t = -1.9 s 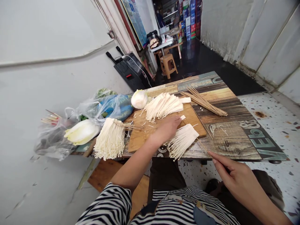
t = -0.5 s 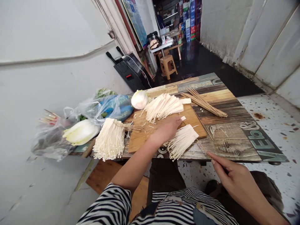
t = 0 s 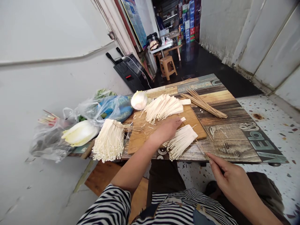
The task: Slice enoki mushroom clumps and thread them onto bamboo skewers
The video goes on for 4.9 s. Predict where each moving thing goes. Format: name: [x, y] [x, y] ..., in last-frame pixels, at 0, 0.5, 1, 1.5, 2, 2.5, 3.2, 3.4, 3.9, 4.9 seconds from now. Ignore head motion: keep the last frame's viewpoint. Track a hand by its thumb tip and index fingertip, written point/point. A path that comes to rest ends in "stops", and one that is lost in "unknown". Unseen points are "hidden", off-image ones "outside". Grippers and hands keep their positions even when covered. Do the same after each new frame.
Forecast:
wide flat enoki clump: [182, 141] [180, 139] [180, 134] [182, 130] [183, 127] [191, 117] [181, 119] [181, 128] [180, 127] [188, 130]
small enoki strip: [181, 120] [181, 120] [182, 120] hidden hidden hidden hidden hidden hidden [170, 125]
bamboo skewer: [200, 147] [197, 145] [194, 138] [194, 141] [192, 140] [196, 138] [190, 139] [185, 145] [181, 141] [192, 143]
left hand: [177, 126]/[183, 123] [177, 125]/[183, 124] [174, 126]/[182, 124] [186, 128]/[181, 116] [190, 131]/[184, 119] [166, 130]/[165, 115] [167, 128]/[169, 121] [160, 138]/[158, 128] [167, 144]/[167, 134] [167, 144]/[167, 135]
right hand: [211, 161]/[204, 153] [207, 159]/[201, 151] [204, 151]/[199, 144] [202, 152]/[197, 145] [198, 149]/[193, 144] [202, 160]/[198, 147] [202, 156]/[192, 146] [200, 156]/[192, 148] [194, 150]/[183, 141] [208, 156]/[192, 144]

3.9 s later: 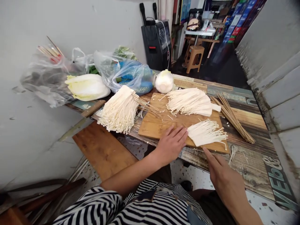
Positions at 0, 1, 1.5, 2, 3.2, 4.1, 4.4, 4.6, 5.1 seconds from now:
wide flat enoki clump: [206, 133] [212, 139] [212, 139] [212, 139] [208, 133] [159, 114] [134, 105] [114, 97] [118, 103]
bamboo skewer: [201, 147] [211, 154] [211, 154] [211, 154] [203, 146] [170, 114] [149, 95] [130, 77] [133, 91]
left hand: [186, 143]/[189, 133] [186, 144]/[188, 134] [186, 144]/[188, 134] [186, 144]/[188, 134] [191, 150]/[193, 134] [197, 153]/[189, 118] [139, 129]/[126, 94] [64, 102]/[93, 92] [88, 98]/[79, 93]
right hand: [213, 162]/[205, 148] [225, 174]/[214, 156] unknown

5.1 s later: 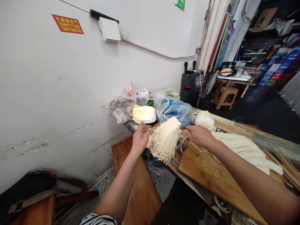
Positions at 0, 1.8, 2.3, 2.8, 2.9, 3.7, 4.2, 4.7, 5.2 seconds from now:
bamboo skewer: hidden [273, 130] [248, 125] [250, 126] [250, 127] [236, 126] [242, 126] outside outside
narrow enoki strip: hidden hidden hidden hidden hidden hidden [232, 152] [242, 180] [248, 195]
flat enoki slice: hidden hidden [225, 137] [226, 136] [227, 137] [225, 139] [228, 135] [242, 132] [246, 181]
left hand: [151, 128]/[144, 122] [240, 125]/[246, 127] [238, 131]/[242, 130] [237, 138]/[239, 137] [237, 139]/[239, 137] [235, 141]/[239, 138] [237, 139]/[236, 134] [251, 133]/[252, 127] [262, 189]/[264, 181]
right hand: [187, 130]/[187, 134] [262, 151]/[256, 151] [243, 144]/[248, 145] [243, 146]/[252, 147] [244, 147]/[253, 149] [242, 147]/[246, 148] [242, 149]/[248, 153] [279, 191]/[282, 201] outside

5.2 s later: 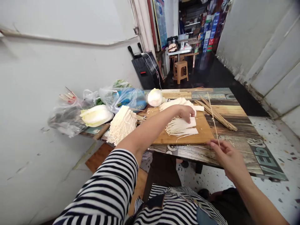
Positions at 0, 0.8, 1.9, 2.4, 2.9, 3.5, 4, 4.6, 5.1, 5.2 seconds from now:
bamboo skewer: [213, 119] [213, 156] [210, 148] [206, 148] [204, 147] [204, 147] [204, 146] [203, 144] [201, 142] [201, 141]
narrow enoki strip: [186, 132] [189, 132] [194, 131] stops
flat enoki slice: [181, 124] [190, 124] [185, 123] stops
left hand: [189, 124]/[192, 119] [186, 135]/[189, 129] [195, 132]/[196, 125] [192, 132]/[194, 126] stops
right hand: [210, 142]/[210, 140] [224, 188]/[215, 182] [220, 168]/[219, 154] [221, 180]/[215, 165] [220, 179]/[213, 163] [218, 177]/[213, 163] [218, 175]/[212, 162] [217, 172]/[211, 159] [215, 169]/[210, 157] [215, 168]/[210, 157]

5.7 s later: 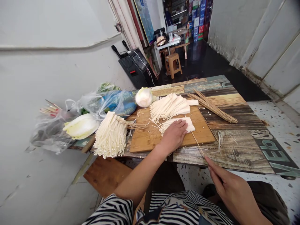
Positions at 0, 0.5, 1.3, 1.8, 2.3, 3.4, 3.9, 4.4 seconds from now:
flat enoki slice: [180, 121] [180, 120] [180, 121] [180, 120] [179, 121] [179, 120] [186, 122] hidden
left hand: [187, 131]/[189, 125] [187, 131]/[189, 125] [187, 131]/[189, 125] [187, 131]/[189, 125] [187, 131]/[189, 126] [187, 131]/[189, 125] [188, 128]/[185, 119] unknown
right hand: [212, 170]/[206, 157] [209, 166]/[203, 154] [203, 161]/[197, 151] [202, 158]/[197, 148] [207, 159]/[200, 149] [203, 151]/[195, 144] [207, 153]/[199, 145] [206, 150]/[197, 145]

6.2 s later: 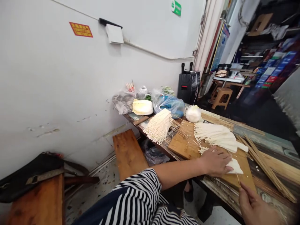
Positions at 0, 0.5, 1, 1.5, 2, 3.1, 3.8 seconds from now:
bamboo skewer: [238, 178] [197, 137] [170, 109] hidden hidden hidden hidden
narrow enoki strip: [235, 171] [206, 129] [162, 118] hidden hidden hidden hidden
flat enoki slice: [231, 163] [194, 119] [158, 112] [169, 117] stops
bamboo skewer: hidden hidden hidden hidden hidden outside [225, 116]
left hand: [236, 170]/[233, 158] [212, 148]/[185, 119] [159, 119]/[157, 109] [181, 123]/[181, 115] [217, 135]/[217, 128] [214, 124]/[218, 126] [211, 125]/[220, 128]

